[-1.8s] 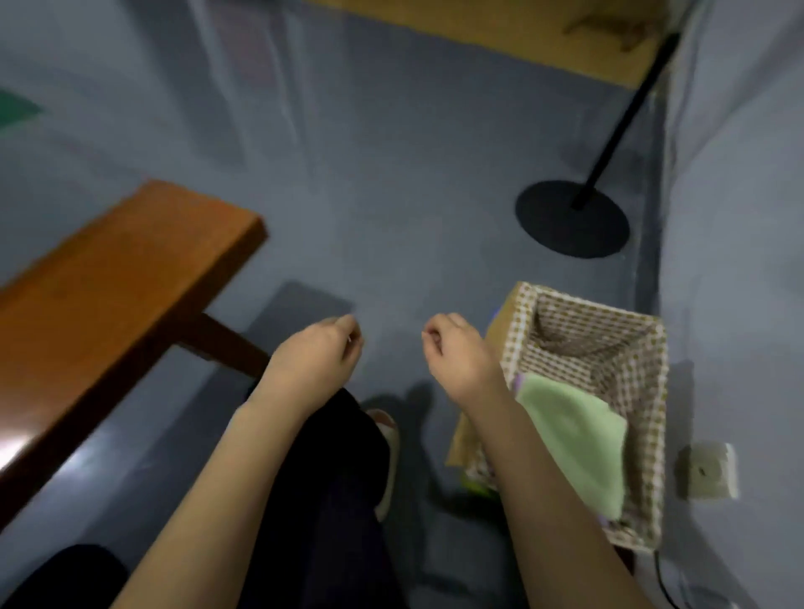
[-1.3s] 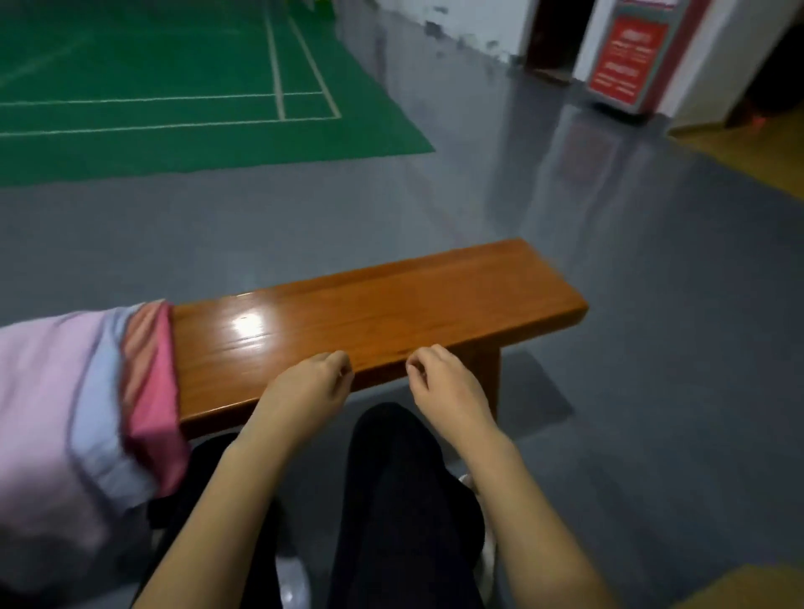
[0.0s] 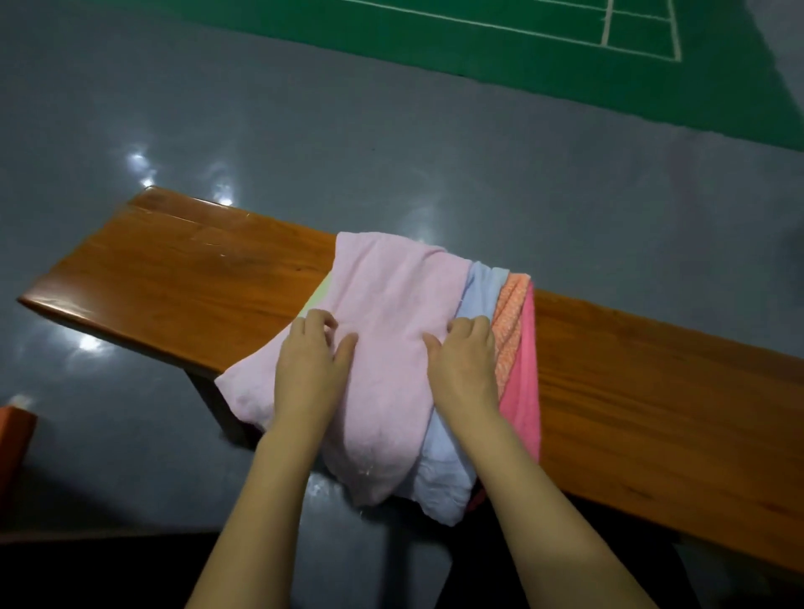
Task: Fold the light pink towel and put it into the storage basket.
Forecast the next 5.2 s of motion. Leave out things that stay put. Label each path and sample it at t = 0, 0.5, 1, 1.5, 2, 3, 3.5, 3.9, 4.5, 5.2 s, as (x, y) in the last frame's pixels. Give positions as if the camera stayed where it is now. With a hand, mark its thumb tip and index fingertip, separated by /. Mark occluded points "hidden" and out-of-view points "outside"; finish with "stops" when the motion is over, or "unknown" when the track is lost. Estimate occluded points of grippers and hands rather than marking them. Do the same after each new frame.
light pink striped towel: (383, 345) (384, 350) (411, 346) (508, 409) (653, 436) (600, 457) (590, 503) (586, 495) (617, 522) (593, 502)
left hand: (351, 326)/(335, 318) (332, 273)/(325, 276) (429, 340)/(430, 355) (596, 353)/(611, 370) (670, 378)/(682, 324) (734, 590)/(732, 607) (628, 603)/(665, 601) (595, 508)/(615, 584) outside outside
right hand: (428, 330)/(453, 324) (451, 276)/(446, 283) (418, 389)/(401, 391) (561, 377)/(540, 383) outside (746, 604)/outside outside outside outside outside

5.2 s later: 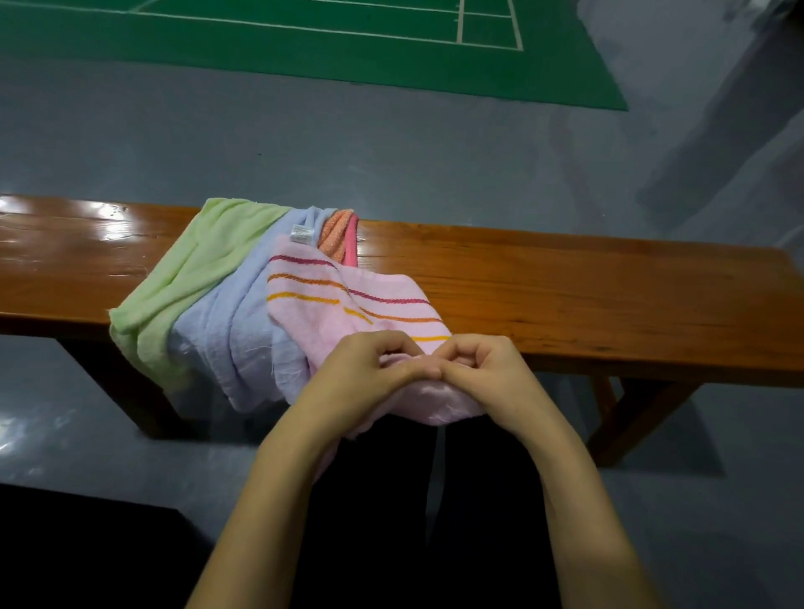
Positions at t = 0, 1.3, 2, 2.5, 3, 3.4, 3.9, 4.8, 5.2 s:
light pink striped towel: (371, 324) (410, 384) (396, 358) (420, 355) (426, 357) (432, 349) (402, 377) (388, 378) (373, 369)
left hand: (438, 364)/(428, 369) (438, 358)/(446, 348) (349, 317)/(364, 290) (430, 325)/(440, 305) (430, 315)/(431, 321) (437, 340)/(415, 354) (328, 359)/(285, 379) (270, 355)/(261, 358) (270, 311)/(262, 318)
right hand: (414, 361)/(430, 377) (429, 348)/(432, 352) (467, 314)/(457, 319) (460, 319)/(433, 314) (459, 320)/(425, 324) (474, 322)/(451, 322) (536, 343)/(515, 337) (548, 337)/(531, 337) (565, 310)/(554, 318)

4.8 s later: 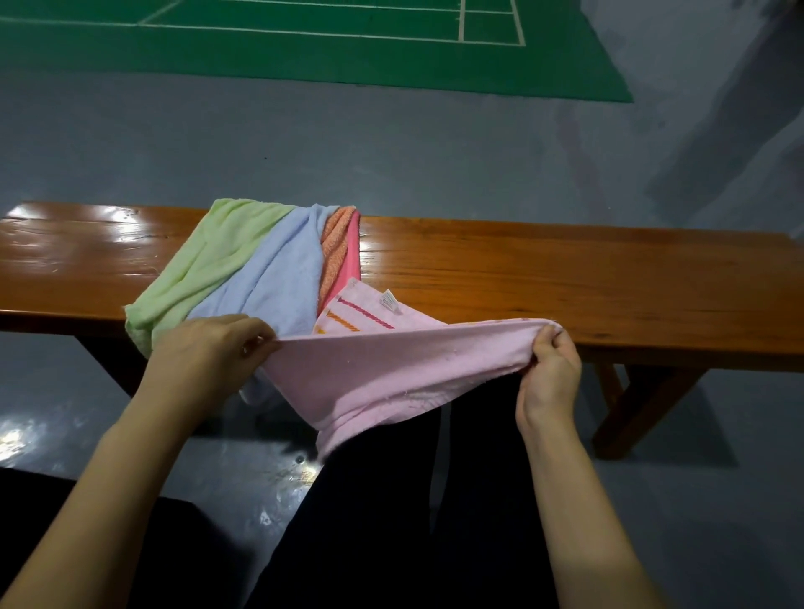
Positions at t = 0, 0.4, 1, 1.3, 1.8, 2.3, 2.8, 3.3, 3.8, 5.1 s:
light pink striped towel: (389, 364) (373, 354) (372, 232) (398, 261) (415, 212) (422, 317) (439, 309) (436, 314) (428, 293) (445, 333)
left hand: (276, 343)/(268, 346) (274, 299)/(267, 306) (94, 28)/(124, 63) (191, 13)/(206, 63) (253, 161)/(263, 176) (347, 301)/(344, 310) (371, 274)/(366, 277) (365, 261)/(349, 265) (357, 210)/(355, 225) (400, 379)/(391, 365)
right hand: (546, 323)/(529, 322) (561, 294)/(549, 302) (685, 14)/(673, 58) (654, 5)/(620, 24) (601, 159)/(581, 160) (505, 305)/(500, 304) (372, 294)/(388, 302) (365, 280)/(376, 296) (385, 280)/(385, 286) (422, 301)/(421, 292)

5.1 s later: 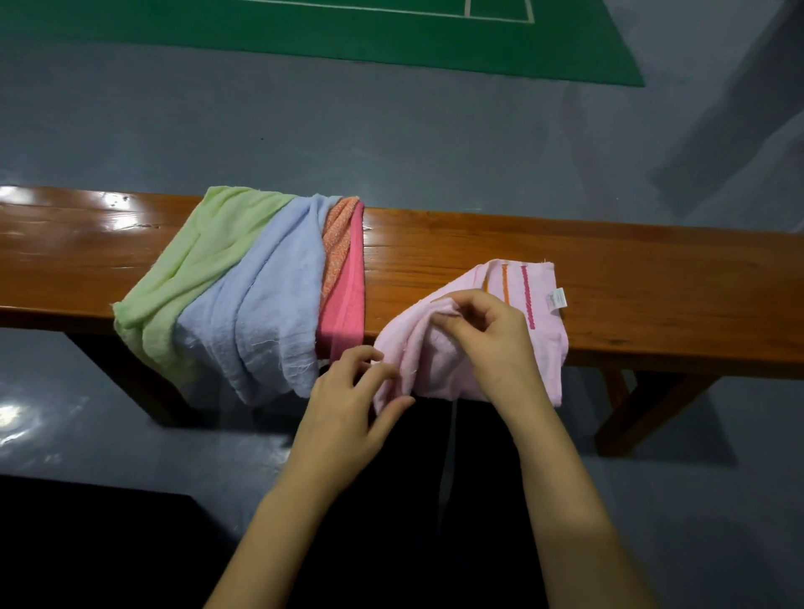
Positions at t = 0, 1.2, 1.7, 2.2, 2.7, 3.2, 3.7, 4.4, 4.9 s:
light pink striped towel: (459, 345) (461, 322) (521, 338) (538, 53) (440, 329) (435, 300) (425, 303) (434, 304) (460, 317)
left hand: (410, 394)/(399, 377) (376, 251)/(377, 244) (395, 109)/(412, 139) outside (387, 320)/(392, 327) (385, 236)/(378, 249) (386, 236)/(369, 247) (406, 288)/(382, 295) (422, 273)/(412, 284)
right hand: (435, 311)/(434, 301) (548, 236)/(548, 233) (728, 119)/(715, 148) outside (526, 313)/(516, 317) (499, 240)/(494, 251) (471, 248)/(486, 250) (469, 281)/(483, 285) (503, 282)/(505, 290)

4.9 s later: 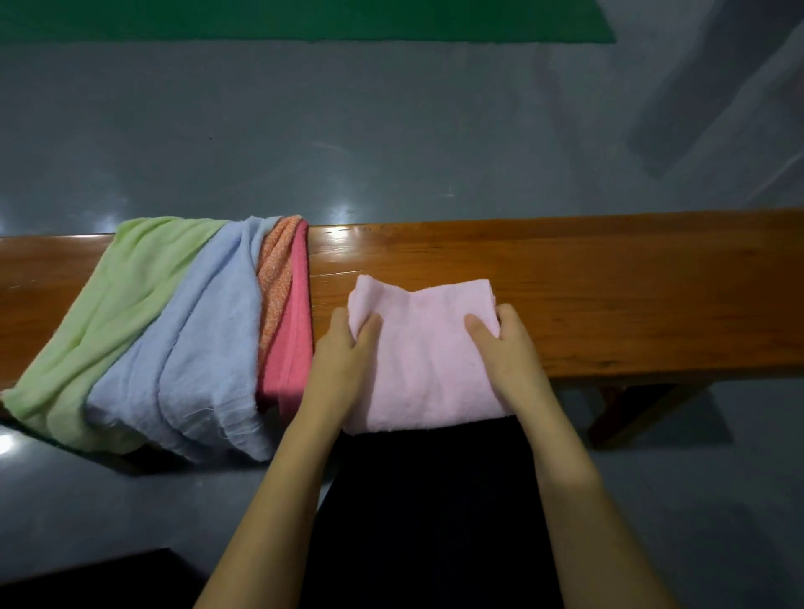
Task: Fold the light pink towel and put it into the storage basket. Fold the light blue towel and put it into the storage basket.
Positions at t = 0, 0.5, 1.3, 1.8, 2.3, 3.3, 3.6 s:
light pink striped towel: (425, 358) (735, 460) outside outside outside outside outside
left hand: (373, 312)/(365, 324) (696, 357)/(676, 367) outside outside outside outside outside
right hand: (471, 310)/(475, 317) outside unknown

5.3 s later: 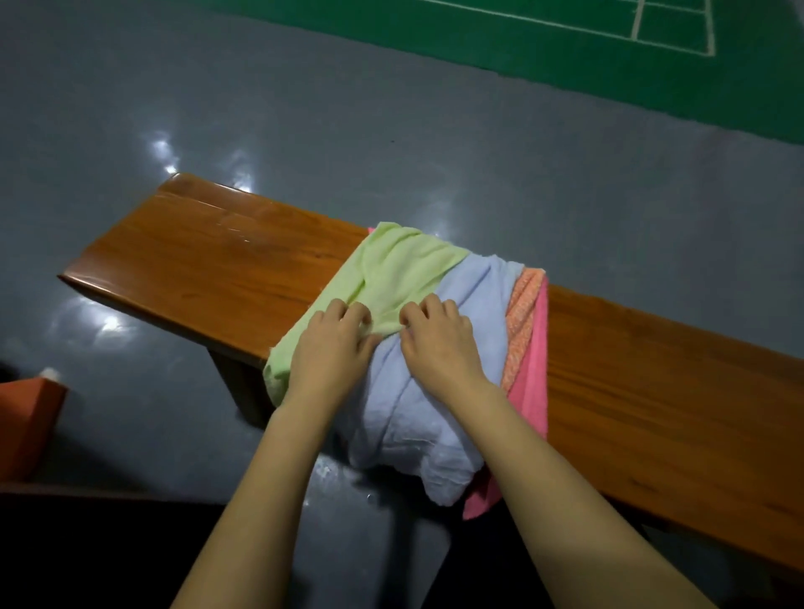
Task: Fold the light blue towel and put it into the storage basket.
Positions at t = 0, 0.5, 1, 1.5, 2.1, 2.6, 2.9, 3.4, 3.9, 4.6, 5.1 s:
light blue towel: (421, 396) (421, 396) (503, 382) (644, 403) outside (759, 521) (726, 518) (739, 532) (730, 532) (732, 558) outside
left hand: (375, 329)/(364, 317) (413, 331)/(399, 331) (479, 331)/(438, 349) (683, 382)/(632, 367) outside (712, 545)/(711, 533) (755, 578)/(719, 561) (683, 514)/(701, 554) (692, 555)/(699, 545) (553, 471)/(571, 501) outside
right hand: (408, 323)/(409, 317) (491, 327)/(514, 319) (543, 333)/(518, 330) (692, 376)/(640, 371) outside (747, 532)/(747, 557) (800, 543)/(735, 551) (710, 533)/(703, 518) (719, 544)/(713, 555) outside (778, 586)/(770, 599)

